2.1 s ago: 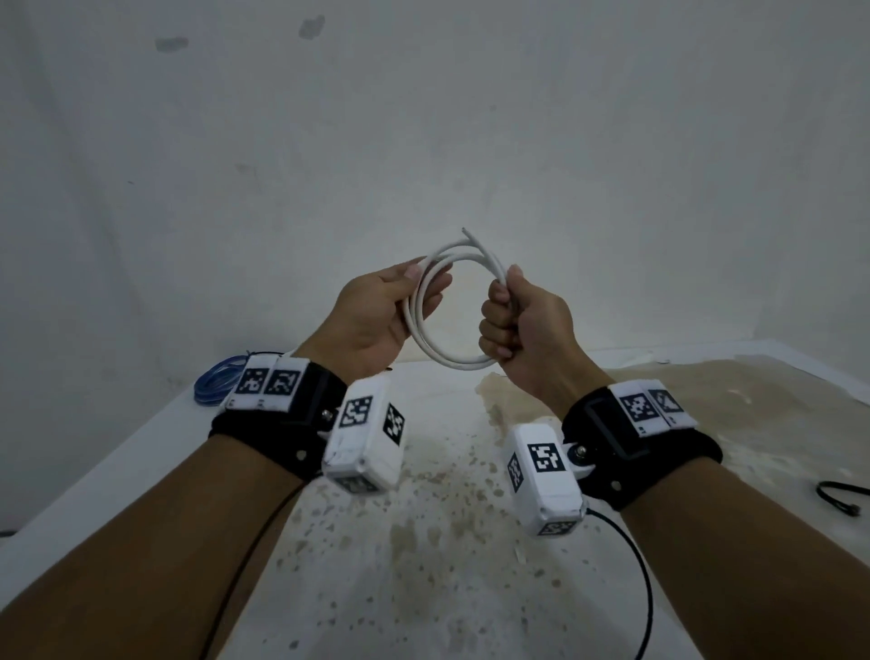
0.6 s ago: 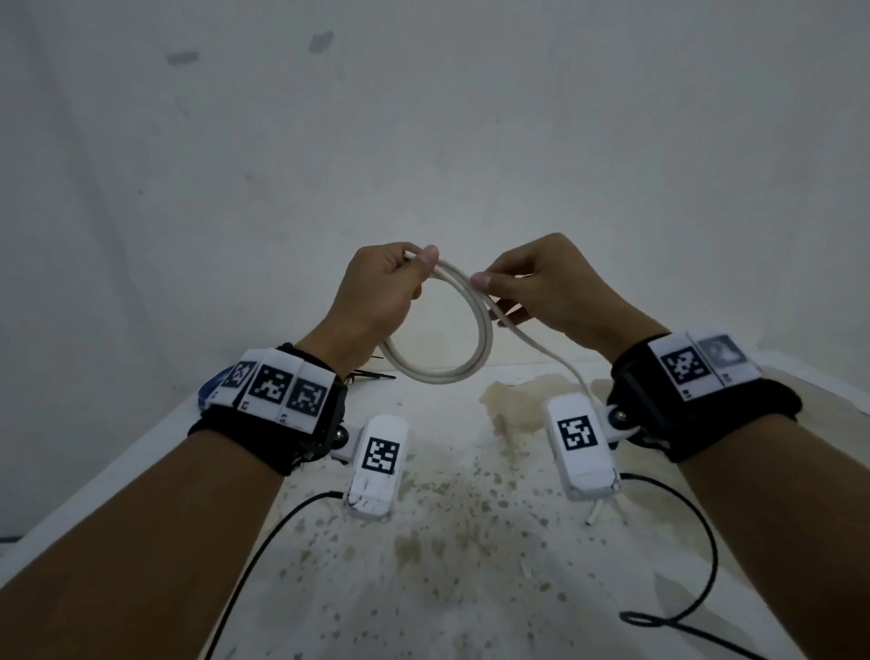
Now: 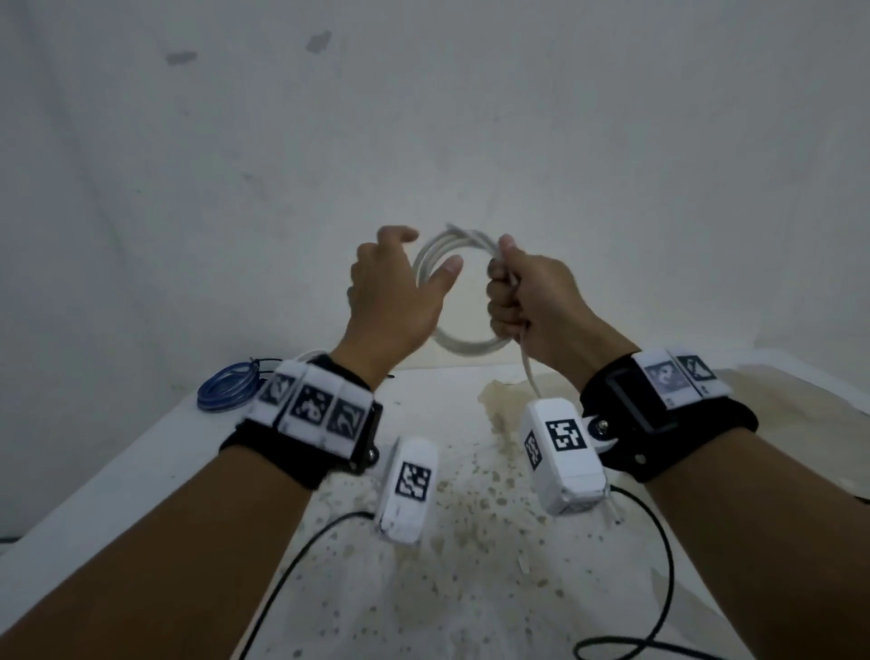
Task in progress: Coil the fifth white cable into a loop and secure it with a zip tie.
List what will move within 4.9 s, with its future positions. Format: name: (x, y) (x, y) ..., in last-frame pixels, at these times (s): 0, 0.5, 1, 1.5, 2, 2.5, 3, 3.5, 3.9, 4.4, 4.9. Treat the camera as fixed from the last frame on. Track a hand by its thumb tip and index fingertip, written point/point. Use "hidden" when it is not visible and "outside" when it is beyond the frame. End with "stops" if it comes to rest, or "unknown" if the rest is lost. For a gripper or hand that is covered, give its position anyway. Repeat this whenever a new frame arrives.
white cable coil: (465, 291) (521, 263) (498, 301) (457, 310) (450, 336) (448, 329) (456, 365) (468, 373) (508, 388) (595, 430) (612, 437)
black zip tie: (853, 502) (853, 502) (853, 502) (853, 502) (853, 502) (853, 502) (853, 502) (853, 502) (853, 502) (827, 513) (801, 523)
left hand: (447, 254)/(427, 252) (461, 329)/(467, 314) (450, 309)/(471, 313) (411, 257)/(446, 253) (452, 246)/(473, 272) (414, 252)/(439, 261) (443, 284)/(450, 304) (457, 290)/(469, 311) (500, 304)/(500, 323) (600, 345)/(593, 368) (612, 350)/(608, 373)
right hand: (506, 235)/(506, 273) (585, 226)/(565, 259) (556, 265)/(550, 295) (502, 267)/(503, 303) (487, 280)/(492, 319) (499, 280)/(467, 292) (483, 293)/(471, 332) (498, 314)/(495, 329) (534, 314)/(530, 339) (748, 433)/(753, 455) (769, 461)/(762, 473)

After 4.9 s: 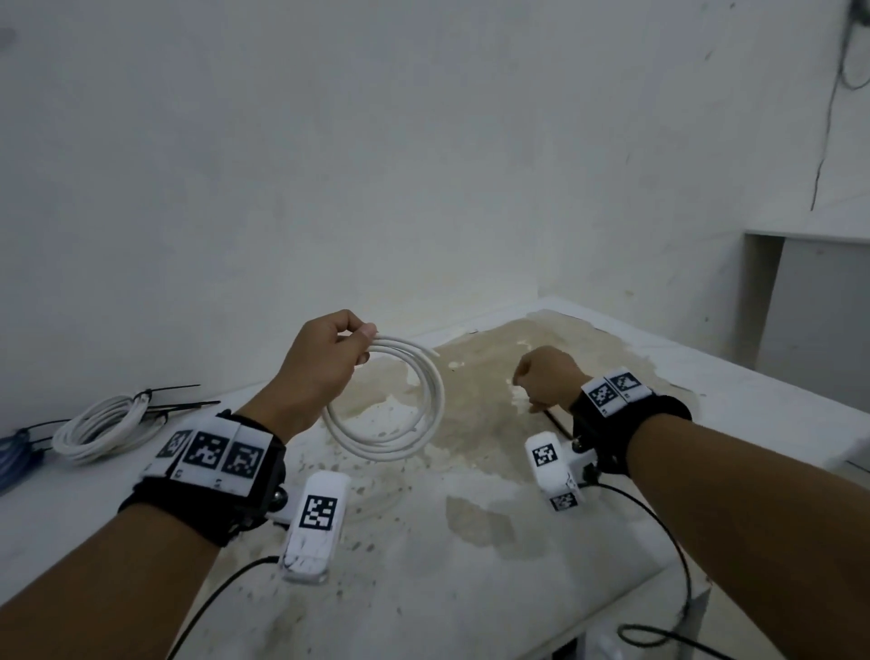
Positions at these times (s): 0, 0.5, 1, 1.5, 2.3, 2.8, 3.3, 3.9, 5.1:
white cable coil: (385, 399) (315, 419) (237, 438) (242, 438) (246, 444) (240, 445) (240, 445) (225, 443) (214, 441)
black zip tie: (555, 422) (384, 375) (354, 422) (352, 417) (349, 411) (283, 397) (236, 398) (226, 399) (196, 394)
left hand: (370, 323)/(372, 344) (294, 350)/(294, 369) (210, 381)/(206, 397) (214, 383)/(209, 400) (221, 388)/(219, 403) (221, 385)/(216, 401) (213, 389)/(224, 392) (211, 383)/(210, 410) (184, 384)/(191, 411)
right hand: (525, 383)/(522, 393) (376, 352)/(361, 342) (305, 402)/(313, 402) (316, 383)/(317, 395) (348, 396)/(339, 406) (284, 383)/(282, 380) (237, 398)/(232, 400) (234, 391)/(223, 390) (202, 372)/(197, 377)

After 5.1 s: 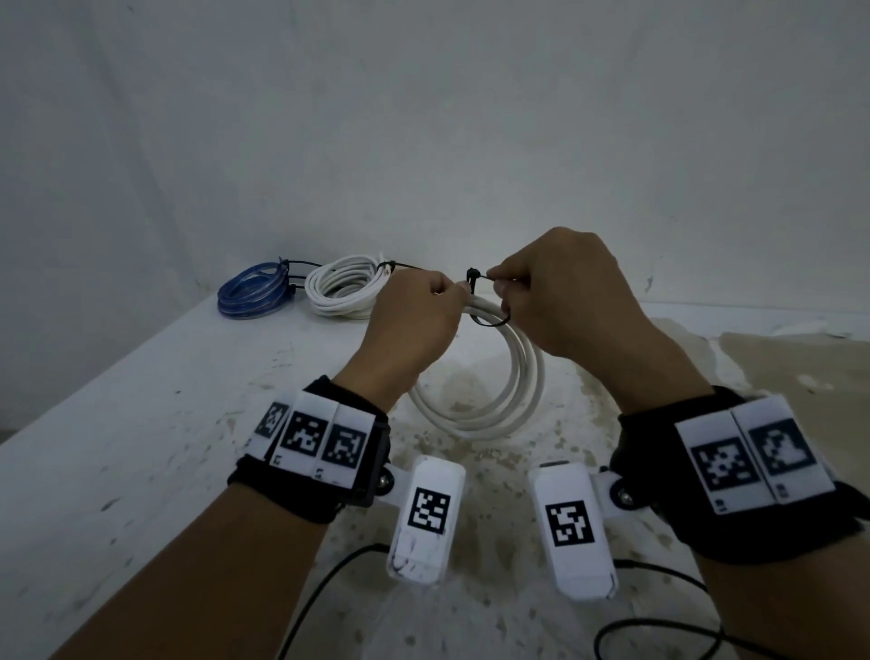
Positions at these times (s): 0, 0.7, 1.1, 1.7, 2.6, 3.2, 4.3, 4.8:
white cable coil: (477, 366) (481, 365) (517, 366) (523, 388) (519, 380) (456, 366) (328, 271) (345, 284)
black zip tie: (478, 298) (508, 309) (535, 293) (543, 290) (537, 274) (467, 299) (367, 221) (393, 237)
left hand: (464, 278)/(462, 316) (495, 282)/(497, 308) (522, 276)/(533, 299) (524, 289)/(546, 300) (514, 285)/(527, 313) (450, 268)/(459, 293) (264, 274)/(257, 292) (273, 305)/(278, 316)
right hand: (500, 272)/(486, 274) (497, 262)/(510, 274) (543, 253)/(539, 252) (538, 241)/(545, 257) (519, 265)/(538, 286) (453, 256)/(451, 302) (347, 234)/(348, 233) (378, 266)/(386, 263)

